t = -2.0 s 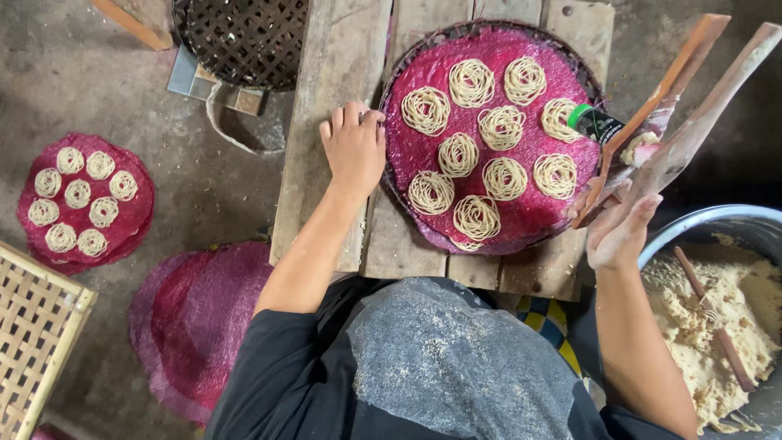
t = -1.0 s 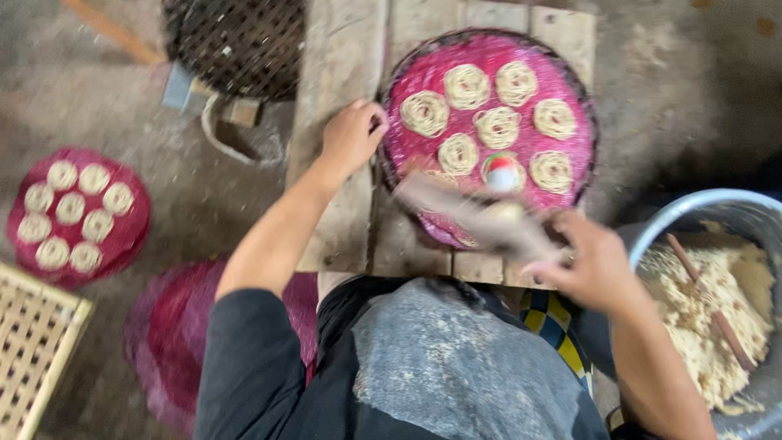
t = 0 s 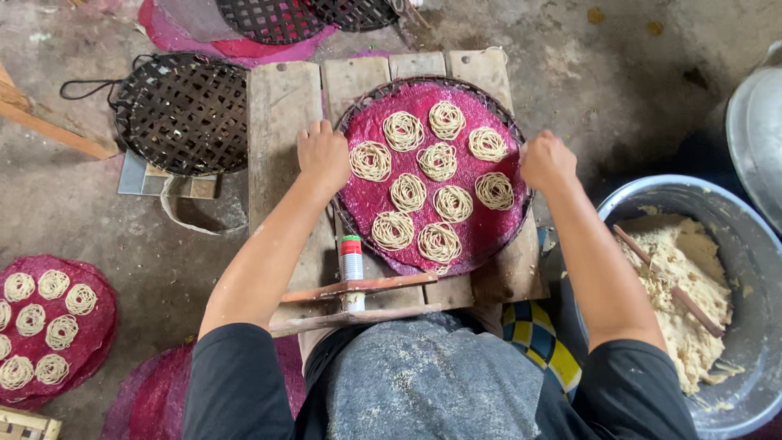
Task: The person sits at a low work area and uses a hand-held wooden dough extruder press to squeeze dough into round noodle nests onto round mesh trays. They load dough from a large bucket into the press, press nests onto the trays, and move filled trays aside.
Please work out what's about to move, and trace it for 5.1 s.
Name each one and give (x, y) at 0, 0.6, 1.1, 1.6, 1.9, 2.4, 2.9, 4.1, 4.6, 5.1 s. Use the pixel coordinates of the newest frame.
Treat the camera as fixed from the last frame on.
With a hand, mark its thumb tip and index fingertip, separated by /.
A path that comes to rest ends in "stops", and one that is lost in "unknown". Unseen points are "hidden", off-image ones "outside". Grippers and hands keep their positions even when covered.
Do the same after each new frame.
wooden press barrel with green nozzle: (354, 286) (354, 286) (354, 286) (354, 286) (354, 286) (354, 286) (354, 286) (339, 270) (337, 242) (387, 200)
wooden press plunger with pale handle: (354, 318) (354, 318) (354, 318) (354, 318) (354, 318) (354, 318) (354, 318) (345, 300) (347, 274) (411, 176)
red mesh sheet with eleven noodle nests: (431, 175) (429, 171) (414, 81) (91, 202) (139, 293) (141, 282) stops
round purple mesh sheet: (183, 391) (183, 391) (183, 391) (183, 391) (183, 391) (183, 391) (223, 388) (416, 162) (402, 161) (402, 161)
left hand: (342, 142)/(337, 134) (344, 154)/(331, 130) (298, 71)/(284, 60) outside (41, 332)/(22, 336) (139, 363)/(82, 390) (150, 398)/(153, 420) (324, 289)/(322, 235) (305, 293)/(296, 243) (240, 115)/(304, 84)
right hand: (516, 149)/(525, 144) (505, 164)/(513, 153) (469, 48)/(477, 41) (100, 131)/(96, 119) (90, 250)/(92, 240) (152, 156)/(130, 144) (415, 86)/(416, 79) (464, 171)/(482, 134) (405, 264)/(375, 222) (439, 185)/(435, 227)

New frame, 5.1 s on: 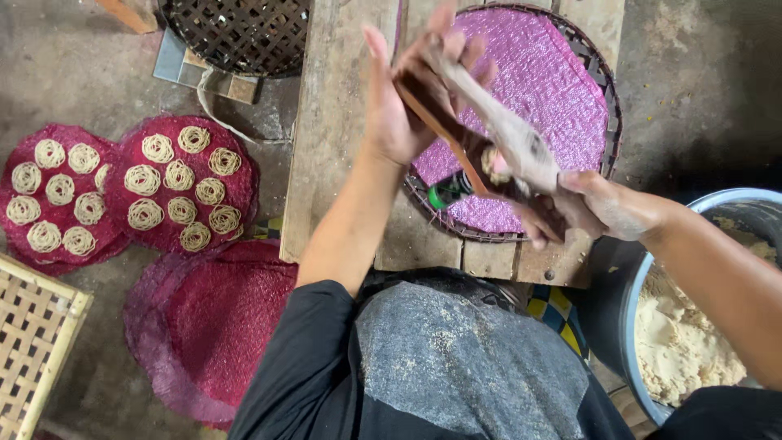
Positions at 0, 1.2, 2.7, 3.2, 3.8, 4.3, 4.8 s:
wooden press barrel with green nozzle: (483, 169) (475, 139) (497, 263) (459, 132) (530, 185) (540, 183) (603, 225)
wooden press plunger with pale handle: (523, 149) (498, 121) (530, 295) (570, 313) (610, 141) (620, 126) (685, 180)
left hand: (359, 27)/(456, 3) (366, 44)/(400, 62) (497, 290)/(534, 269) (474, 192)/(491, 172) (544, 229)/(550, 218) (555, 226)/(568, 203) (630, 250)/(648, 192)
right hand: (561, 170)/(532, 215) (531, 130)/(550, 173) (586, 318)/(602, 246) (642, 314)/(663, 295) (638, 205)/(663, 171) (741, 256)/(756, 243) (732, 297)/(739, 279)

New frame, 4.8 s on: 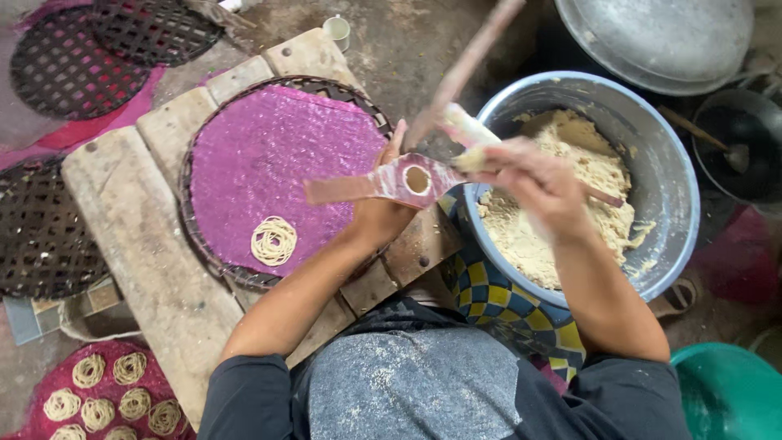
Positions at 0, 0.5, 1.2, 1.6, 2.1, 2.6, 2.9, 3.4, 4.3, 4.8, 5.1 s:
wooden press barrel with green nozzle: (417, 181) (469, 165) (502, 172) (496, 166) (481, 160) (468, 150) (495, 166) (500, 166) (465, 126) (536, 132) (534, 101)
wooden press plunger with pale handle: (437, 108) (502, 101) (526, 107) (521, 101) (556, 117) (528, 119) (567, 141) (572, 138) (523, 72) (590, 52) (574, 37)
flat brown wooden dough stick: (586, 189) (578, 192) (543, 226) (524, 244) (613, 181) (604, 175) (554, 185) (563, 192) (602, 164) (589, 156) (570, 196)
left hand: (435, 189)/(407, 140) (487, 172)/(482, 162) (527, 176)/(514, 134) (515, 171)/(509, 143) (509, 176)/(519, 125) (495, 178)/(504, 146) (513, 188)/(531, 147) (521, 172)/(537, 150) (503, 137)/(504, 103) (548, 150)/(539, 61) (532, 115)/(512, 41)
right hand: (498, 176)/(481, 164) (585, 196)/(576, 188) (532, 222)/(524, 219) (547, 256)/(530, 242) (623, 194)/(617, 176) (659, 196)/(654, 186) (575, 199)/(568, 190) (600, 203)/(588, 191) (655, 199)/(662, 184) (601, 206)/(595, 187) (574, 221)/(575, 191)

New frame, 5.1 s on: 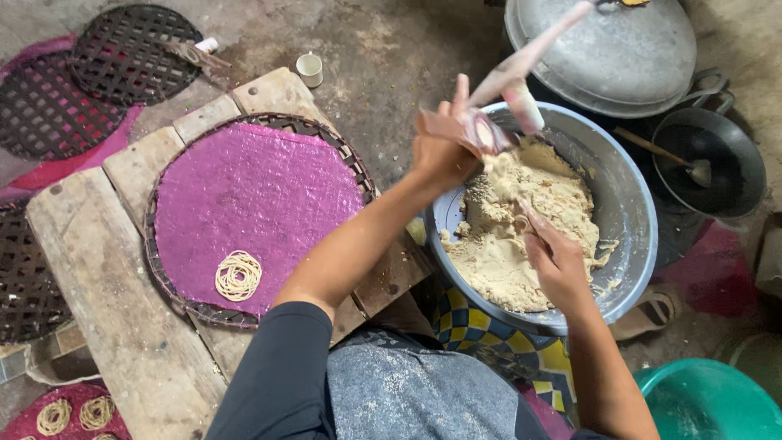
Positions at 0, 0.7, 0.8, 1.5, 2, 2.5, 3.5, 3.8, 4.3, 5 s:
wooden press barrel with green nozzle: (481, 132) (302, 238) (282, 254) (262, 277) (251, 172) (234, 174) (187, 260) (191, 241) (190, 232) (224, 173)
wooden press plunger with pale handle: (511, 73) (376, 170) (312, 225) (239, 282) (311, 151) (288, 148) (199, 214) (201, 202) (201, 194) (271, 144)
round purple mesh sheet: (257, 218) (257, 218) (257, 218) (257, 218) (271, 200) (225, 196) (90, 243) stops
round dark woven tray: (260, 220) (260, 220) (260, 220) (260, 220) (282, 198) (239, 194) (150, 227) stops
flat brown wooden dough stick: (528, 218) (404, 275) stops
left hand: (481, 144)/(454, 78) (333, 258)/(333, 224) (306, 273)/(296, 246) (281, 300)/(277, 280) (157, 192)/(128, 177) (167, 277)/(132, 236) (42, 237)/(39, 225) (57, 219)/(62, 211) (36, 214)/(47, 196) (239, 282)/(212, 244)
right hand: (529, 243)/(529, 214) (385, 151)/(379, 75) (322, 219)/(275, 193) (251, 289)/(197, 244) (308, 262)/(272, 225) (298, 233)/(277, 205) (238, 216)/(288, 244) (235, 209)/(295, 231) (249, 198)/(302, 213) (291, 181)/(279, 192)

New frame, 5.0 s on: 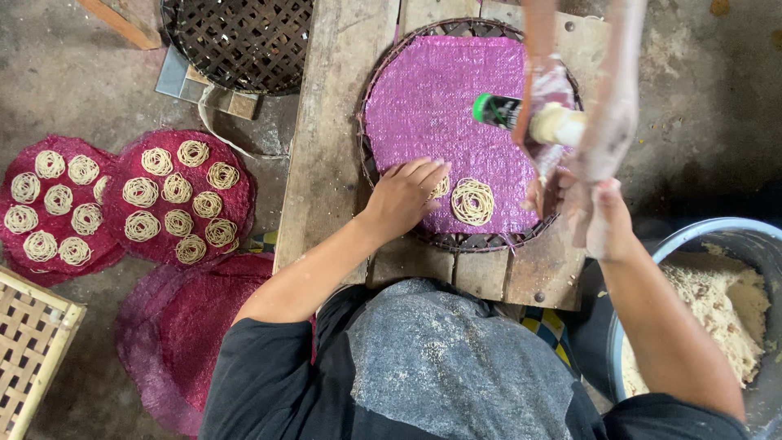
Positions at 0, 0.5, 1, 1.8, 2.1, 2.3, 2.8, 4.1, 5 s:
wooden press barrel with green nozzle: (535, 120) outside (476, 207) (430, 149) (450, 147) (445, 141) (456, 129) (423, 96) (439, 67)
wooden press plunger with pale handle: (608, 132) (574, 155) (536, 181) (463, 127) (481, 124) (475, 118) (495, 112) (446, 64) (468, 44)
left hand: (434, 202)/(447, 159) (666, 244)/(705, 206) (382, 74)/(469, 58) (340, 59)/(362, 65) (361, 68)/(380, 70) (360, 43)/(394, 55) (404, 157)/(394, 110) (318, 18)/(351, 23) (351, 22)/(389, 16)
right hand: (617, 187)/(545, 166) outside/(734, 268) (578, 203)/(511, 233) (492, 148)/(515, 195) (510, 146)/(534, 188) (503, 142)/(514, 171) (520, 140)/(512, 155) (473, 77)/(496, 121) (499, 66)/(486, 97)

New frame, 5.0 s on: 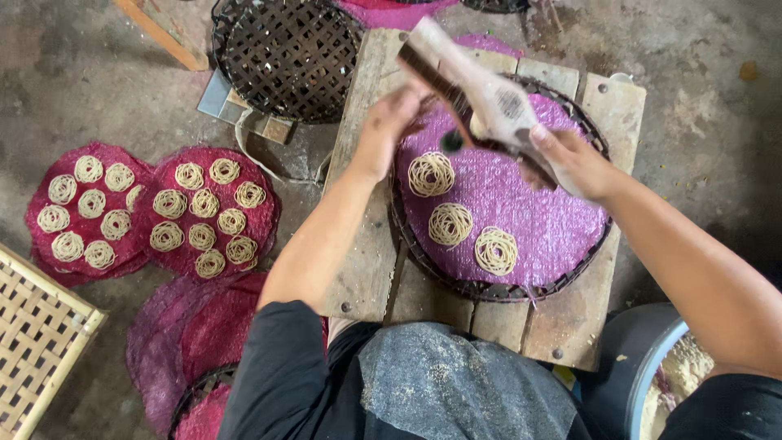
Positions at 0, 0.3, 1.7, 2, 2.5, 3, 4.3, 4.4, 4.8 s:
wooden press barrel with green nozzle: (474, 125) (473, 109) (491, 76) (511, 86) (513, 106) (524, 108) (629, 185) (631, 201) (659, 184)
wooden press plunger with pale handle: (505, 106) (496, 84) (515, 60) (542, 68) (537, 88) (548, 89) (661, 186) (659, 205) (688, 193)
left hand: (399, 84)/(433, 78) (379, 0)/(414, 31) (442, 47)/(459, 66) (469, 44)/(476, 29) outside/(474, 27) (459, 3)/(483, 26) (443, 135)/(450, 92) (408, 170)/(397, 131) (419, 258)/(390, 224)
right hand: (535, 132)/(517, 156) (526, 102)/(527, 130) (539, 80)/(543, 107) (571, 93)/(552, 119) (562, 106)/(558, 122) (574, 109)/(568, 119) (674, 221)/(631, 229) (668, 239)/(630, 235) (689, 231)/(656, 217)

